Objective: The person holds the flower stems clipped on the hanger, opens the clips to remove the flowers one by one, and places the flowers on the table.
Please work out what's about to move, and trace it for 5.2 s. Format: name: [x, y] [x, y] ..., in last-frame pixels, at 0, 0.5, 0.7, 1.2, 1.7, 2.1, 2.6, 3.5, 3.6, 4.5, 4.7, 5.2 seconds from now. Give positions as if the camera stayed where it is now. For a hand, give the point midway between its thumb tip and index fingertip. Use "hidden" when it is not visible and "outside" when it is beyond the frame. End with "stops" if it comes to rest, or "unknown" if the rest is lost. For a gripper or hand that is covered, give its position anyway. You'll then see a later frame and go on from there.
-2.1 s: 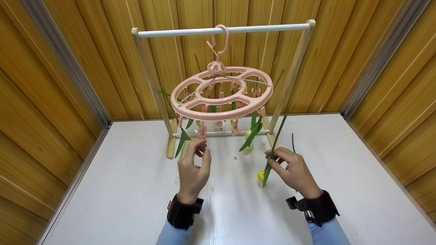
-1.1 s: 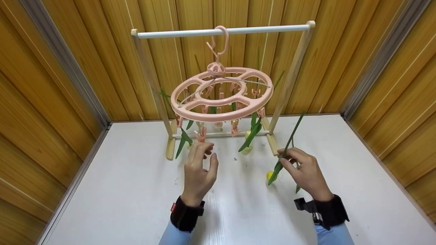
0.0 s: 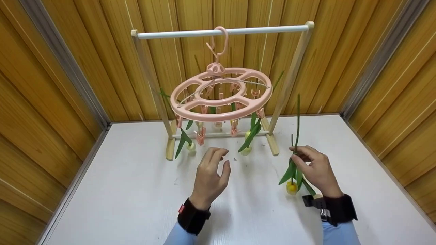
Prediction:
yellow tulip: [294, 165] [295, 166] [295, 168] [296, 169] [295, 172] [294, 172] [296, 172] [294, 174] stops
left hand: [232, 159] [238, 162] [240, 164] [242, 167] [245, 171] [247, 174] [249, 175] [249, 176] [249, 176] [249, 176] [248, 176] [242, 169]
right hand: [294, 155] [297, 155] [298, 155] [297, 156] [298, 157] [297, 159] [298, 163] [292, 167] [292, 168] [288, 173] [289, 172] [287, 165]

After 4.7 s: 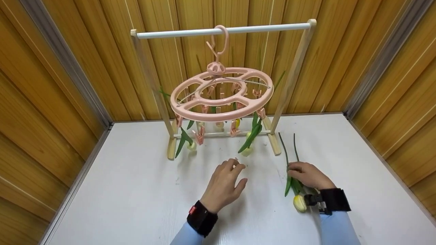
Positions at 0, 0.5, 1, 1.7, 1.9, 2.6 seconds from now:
left hand: [249, 176] [243, 169] [231, 158] [242, 155] [250, 151] [251, 140]
right hand: [291, 172] [289, 165] [282, 160] [271, 135] [268, 128] [259, 130]

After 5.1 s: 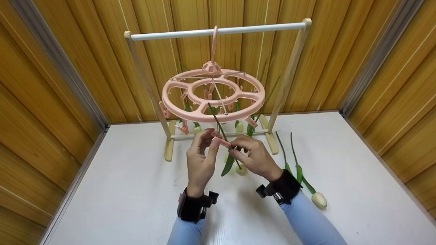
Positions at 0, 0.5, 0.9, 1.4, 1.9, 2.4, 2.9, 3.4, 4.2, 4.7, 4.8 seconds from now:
white tulip: [232, 149] [231, 149] [231, 149] [229, 149] [231, 149] [231, 150] [232, 151] [234, 152] [236, 154] [243, 156] [246, 156]
left hand: [221, 136] [220, 137] [220, 138] [220, 139] [219, 138] [219, 138] [219, 138] [220, 138] [216, 138] [213, 137] [213, 137]
right hand: [231, 151] [232, 152] [231, 151] [231, 151] [231, 152] [232, 153] [233, 152] [234, 153] [236, 155] [244, 158] [247, 158]

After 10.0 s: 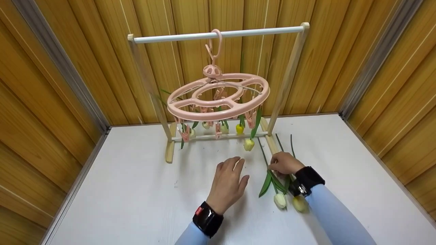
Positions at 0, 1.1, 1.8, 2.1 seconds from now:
left hand: [250, 170] [253, 159] [256, 153] [257, 152]
right hand: [273, 170] [271, 120] [262, 113] [258, 118]

